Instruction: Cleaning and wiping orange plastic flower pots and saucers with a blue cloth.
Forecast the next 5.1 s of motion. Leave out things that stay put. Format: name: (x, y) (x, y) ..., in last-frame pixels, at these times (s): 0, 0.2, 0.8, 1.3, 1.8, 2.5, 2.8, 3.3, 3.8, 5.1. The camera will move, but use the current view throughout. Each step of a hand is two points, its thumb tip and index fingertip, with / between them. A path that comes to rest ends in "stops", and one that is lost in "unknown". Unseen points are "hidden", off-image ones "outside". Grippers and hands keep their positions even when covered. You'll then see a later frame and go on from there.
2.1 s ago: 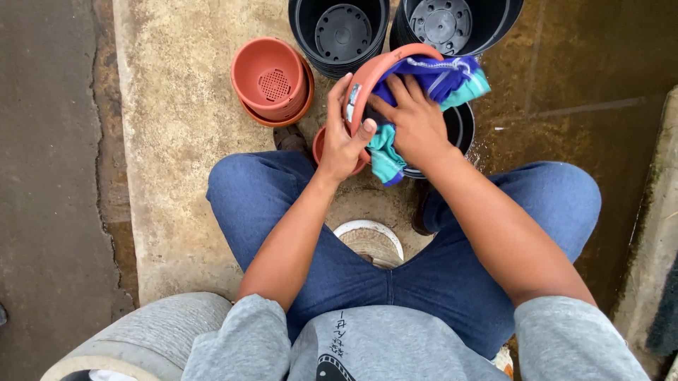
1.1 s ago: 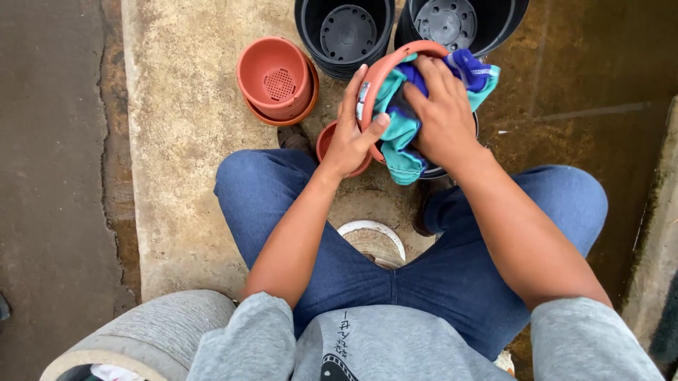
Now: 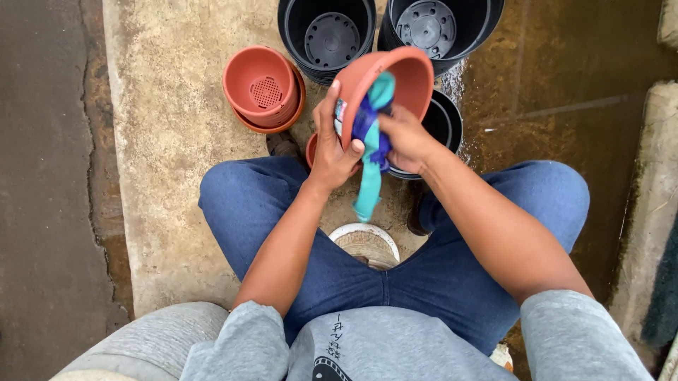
orange plastic bowl-shaped pot with label: (385, 97) (386, 91) (373, 128) (385, 100) (389, 101) (385, 108) (371, 126) (367, 116) (369, 124) (347, 92)
blue and teal cloth: (372, 132) (410, 104) (408, 112) (367, 130) (375, 124) (403, 125) (405, 105) (371, 173) (417, 91) (436, 137)
left hand: (363, 147)/(333, 83) (377, 150)/(348, 82) (382, 137)/(359, 83) (350, 114)/(331, 72) (347, 125)/(336, 72) (372, 133)/(349, 75) (384, 146)/(351, 86) (378, 143)/(344, 85) (376, 144)/(343, 89) (314, 117)/(287, 68)
right hand: (364, 121)/(358, 111) (406, 82)/(409, 74) (381, 118)/(380, 112) (368, 113)/(370, 102) (369, 138)/(350, 108) (354, 150)/(334, 130) (379, 134)/(382, 129) (361, 169)/(367, 165) (374, 124)/(371, 115) (437, 129)/(449, 133)

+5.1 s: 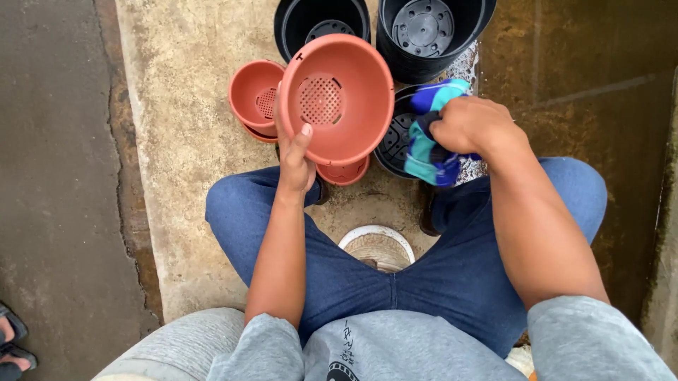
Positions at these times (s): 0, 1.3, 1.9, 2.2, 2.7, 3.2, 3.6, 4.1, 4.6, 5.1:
orange plastic bowl-shaped pot with label: (336, 99) (278, 107) (279, 91) (281, 86) (284, 83) (274, 93) (311, 146) (342, 164) (325, 173) (325, 173)
blue and teal cloth: (435, 134) (404, 157) (404, 157) (404, 157) (404, 157) (404, 157) (404, 157) (404, 157) (404, 157) (387, 167)
orange flower-shaped saucer: hidden hidden hidden hidden hidden hidden (345, 127) (385, 122) (323, 123) (293, 115)
left hand: (305, 126)/(277, 82) (295, 126)/(258, 107) (286, 122)/(253, 124) (287, 119)/(257, 118) (287, 120)/(257, 116) (285, 122)/(249, 121) (311, 158)/(286, 146) (330, 161)/(304, 162) (267, 130)/(301, 106) (314, 139)/(271, 73)
right hand: (434, 126)/(449, 129) (362, 195)/(354, 186) (340, 188)/(341, 173) (332, 186)/(334, 171) (323, 174)/(327, 161) (328, 166)/(333, 155) (358, 139)/(365, 131) (396, 142)/(398, 134) (376, 136)/(386, 107) (388, 137)/(395, 140)

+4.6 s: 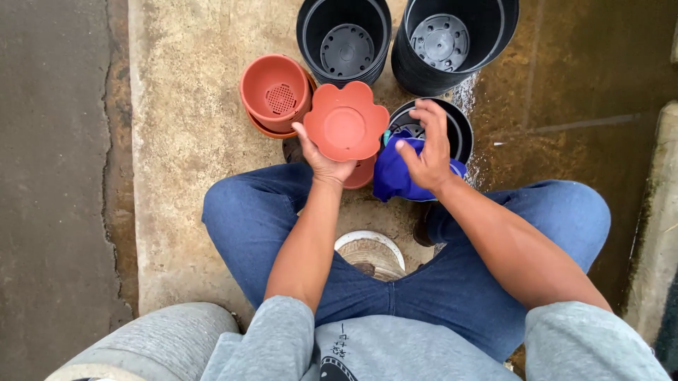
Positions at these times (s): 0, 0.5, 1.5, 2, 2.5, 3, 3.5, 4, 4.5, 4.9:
blue and teal cloth: (409, 169) (398, 173) (372, 141) (388, 122) (393, 112) (374, 114) (383, 136) (389, 158) (379, 136) (440, 107)
orange flower-shaped saucer: (345, 123) (329, 109) (374, 114) (365, 106) (355, 105) (349, 111) (362, 115) (362, 116) (362, 106) (345, 97)
left hand: (290, 122)/(325, 103) (347, 135)/(314, 65) (344, 135)/(362, 77) (338, 134)/(352, 61) (324, 125)/(338, 64) (331, 113)/(343, 68) (340, 98)/(359, 75) (348, 119)/(366, 76) (340, 117)/(350, 67) (321, 103)/(329, 58)
right hand: (397, 141)/(410, 114) (402, 144)/(408, 148) (377, 133)/(364, 114) (385, 155)/(353, 122) (380, 156)/(343, 145) (377, 148)/(365, 147) (380, 155)/(352, 152) (384, 125)/(359, 105) (378, 131)/(369, 121) (486, 48)/(492, 71)

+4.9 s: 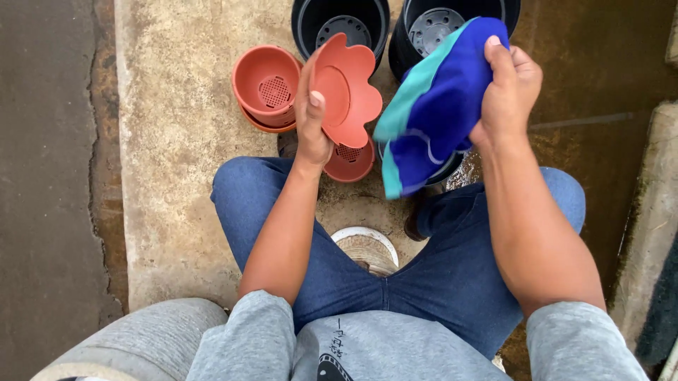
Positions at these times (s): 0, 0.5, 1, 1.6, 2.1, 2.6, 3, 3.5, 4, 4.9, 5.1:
blue and teal cloth: (440, 104) (404, 95) (401, 100) (409, 119) (410, 115) (408, 160) (407, 155) (414, 45) (385, 65) (362, 71) (358, 87)
orange flower-shaped saucer: (342, 91) (352, 118) (352, 115) (351, 112) (357, 112) (352, 96) (365, 87) (362, 95) (367, 94) (368, 105) (368, 108)
left hand: (317, 97)/(326, 50) (345, 108)/(365, 62) (344, 112)/(367, 72) (349, 113)/(363, 71) (342, 110)/(356, 71) (288, 84)/(335, 53) (339, 95)/(351, 77) (375, 109)/(378, 131) (359, 116)/(371, 127) (338, 97)/(385, 119) (349, 100)/(384, 87)
right hand: (489, 44)/(494, 68) (366, 130)/(354, 107) (366, 122)/(364, 115) (371, 159)/(367, 153) (383, 159)/(381, 161) (384, 126)/(370, 117) (410, 88)/(400, 81) (374, 112)/(378, 76) (384, 86)/(401, 43) (361, 106)/(366, 74) (387, 78)/(377, 68)

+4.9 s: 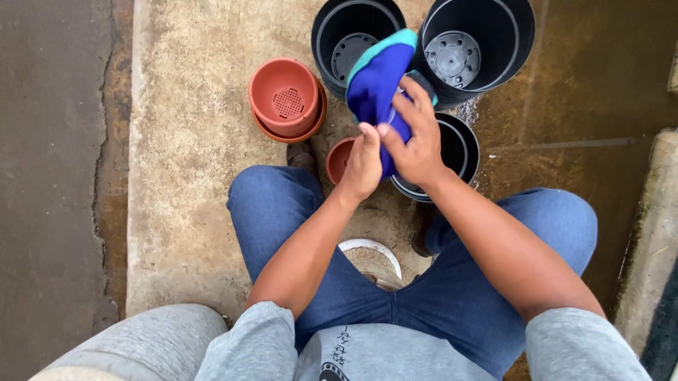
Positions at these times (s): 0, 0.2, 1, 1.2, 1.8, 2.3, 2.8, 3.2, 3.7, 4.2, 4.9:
blue and teal cloth: (381, 93) (376, 108) (386, 104) (393, 119) (388, 120) (384, 111) (409, 87) (435, 141) (430, 122) (411, 180) (402, 101)
orange flower-shaped saucer: (384, 125) (385, 128) (375, 125) (385, 144) (379, 129) (372, 126) (372, 112) (395, 124) (372, 118) (397, 117) (368, 117)
left hand: (358, 117)/(401, 139) (368, 120)/(400, 108) (373, 122)/(399, 141) (372, 144)/(388, 167) (361, 137)/(381, 154) (344, 110)/(378, 108) (348, 101)/(386, 104) (351, 117)/(385, 107) (347, 112)/(356, 69) (374, 140)/(395, 81) (347, 108)/(358, 76)
right hand: (380, 126)/(385, 96) (404, 100)/(394, 90) (384, 121)/(375, 97) (415, 86)/(412, 109) (410, 97)/(392, 117) (400, 117)/(400, 84) (397, 138)/(393, 97) (454, 73)/(442, 75) (378, 178)/(382, 155) (397, 132)/(402, 124) (397, 139)/(376, 132)

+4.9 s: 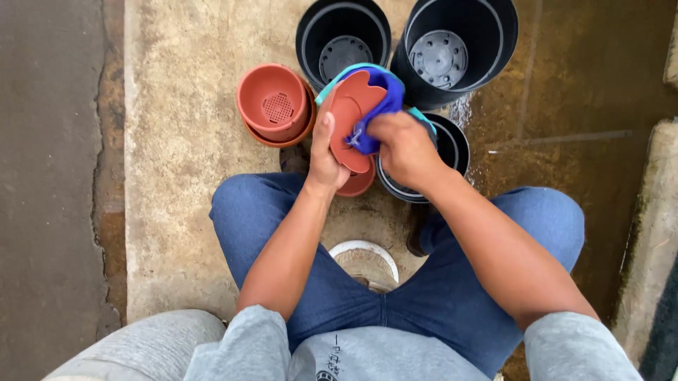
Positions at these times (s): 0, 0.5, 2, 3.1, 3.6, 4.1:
orange plastic bowl-shaped pot with label: (354, 177) (354, 177) (340, 157) (316, 159) (324, 144) (352, 137)
blue and teal cloth: (379, 104) (386, 127) (371, 199) stops
orange flower-shaped saucer: (352, 120) (335, 107) (318, 117) (333, 123) stops
left hand: (329, 111)/(341, 78) (341, 96)/(321, 69) (299, 106)/(296, 85) (295, 103)/(323, 76) (306, 102)/(333, 83) (314, 101)/(338, 94)
right hand: (384, 140)/(363, 134) (421, 164)/(413, 166) (343, 187)/(343, 185) (387, 161)/(397, 180) (361, 183)/(377, 196) (355, 175)/(373, 190)

